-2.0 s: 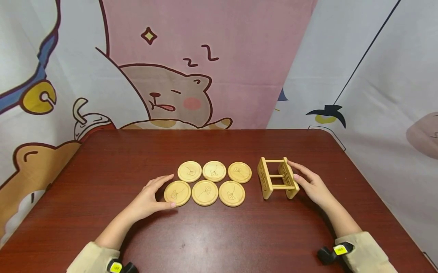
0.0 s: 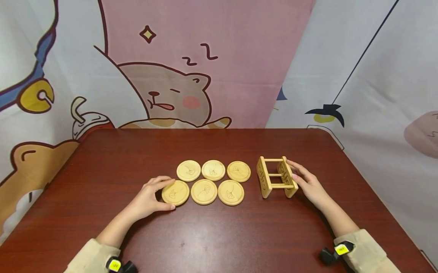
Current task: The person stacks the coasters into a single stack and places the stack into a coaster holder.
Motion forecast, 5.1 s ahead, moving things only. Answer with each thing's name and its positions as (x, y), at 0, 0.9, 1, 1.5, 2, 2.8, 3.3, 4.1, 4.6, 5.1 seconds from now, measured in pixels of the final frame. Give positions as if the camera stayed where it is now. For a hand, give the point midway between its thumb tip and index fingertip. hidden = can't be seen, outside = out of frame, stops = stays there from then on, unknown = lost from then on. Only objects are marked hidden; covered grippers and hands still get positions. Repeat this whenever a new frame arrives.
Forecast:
round wooden coaster: (176, 193) (182, 190) (184, 190) (195, 188) (205, 188) (225, 188) (231, 190) stops
left hand: (179, 194) (185, 192) (187, 193) (199, 191) (209, 191) (228, 190) (235, 192) (235, 193) (229, 188) (212, 175)

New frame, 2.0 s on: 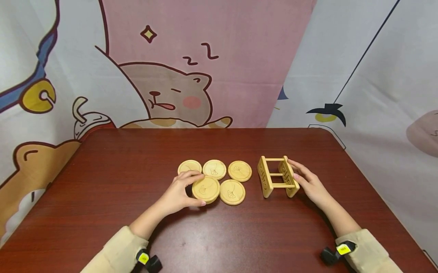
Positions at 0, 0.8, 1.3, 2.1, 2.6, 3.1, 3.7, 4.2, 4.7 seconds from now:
round wooden coaster: (206, 188) (226, 188) (232, 189) stops
left hand: (210, 190) (229, 190) (236, 191) (236, 192) (230, 187) (213, 174) (196, 167) (192, 170) (193, 172)

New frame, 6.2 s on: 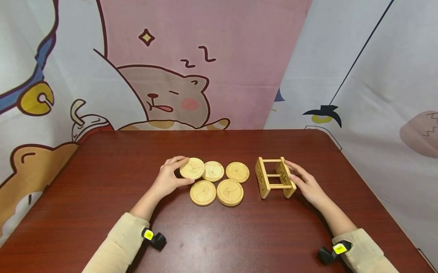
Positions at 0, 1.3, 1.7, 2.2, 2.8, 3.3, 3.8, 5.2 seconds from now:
round wooden coaster: (192, 168) (219, 181) (226, 186) (229, 189) stops
left hand: (196, 170) (222, 184) (229, 188) (233, 191) unknown

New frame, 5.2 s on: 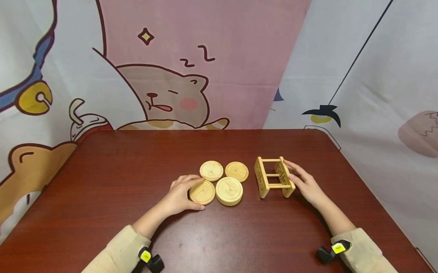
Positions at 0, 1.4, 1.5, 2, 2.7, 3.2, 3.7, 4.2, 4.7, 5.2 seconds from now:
round wooden coaster: (202, 192) (202, 188) (203, 188) (213, 186) (225, 187) (228, 188) stops
left hand: (209, 195) (209, 190) (210, 190) (219, 188) (231, 189) (234, 190) (236, 190) (236, 185) (237, 170) (245, 162)

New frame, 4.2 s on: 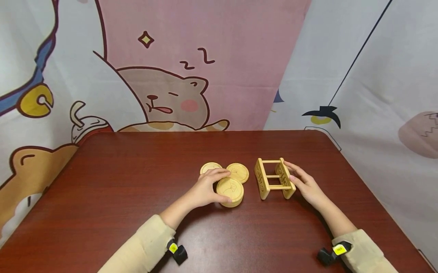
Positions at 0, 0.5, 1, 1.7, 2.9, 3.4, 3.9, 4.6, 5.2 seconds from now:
round wooden coaster: (237, 173) (237, 173) (237, 173) (237, 173) (238, 173) (238, 172) (237, 171) (234, 165) (233, 156)
left hand: (236, 187) (237, 172) (245, 164) (240, 165) (240, 172) (240, 172) (239, 171) (237, 166) (236, 157)

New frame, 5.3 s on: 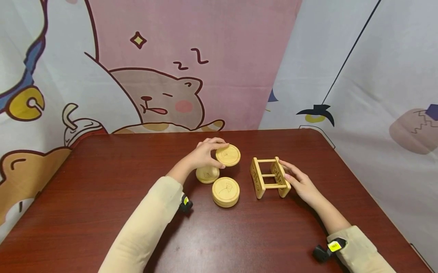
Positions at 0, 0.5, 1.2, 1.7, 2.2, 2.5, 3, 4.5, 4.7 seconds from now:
round wooden coaster: (228, 155) (227, 153) (227, 160) (225, 168) (225, 175) (225, 180) (225, 184) stops
left hand: (232, 156) (231, 154) (230, 162) (229, 170) (228, 177) (228, 182) (229, 187) stops

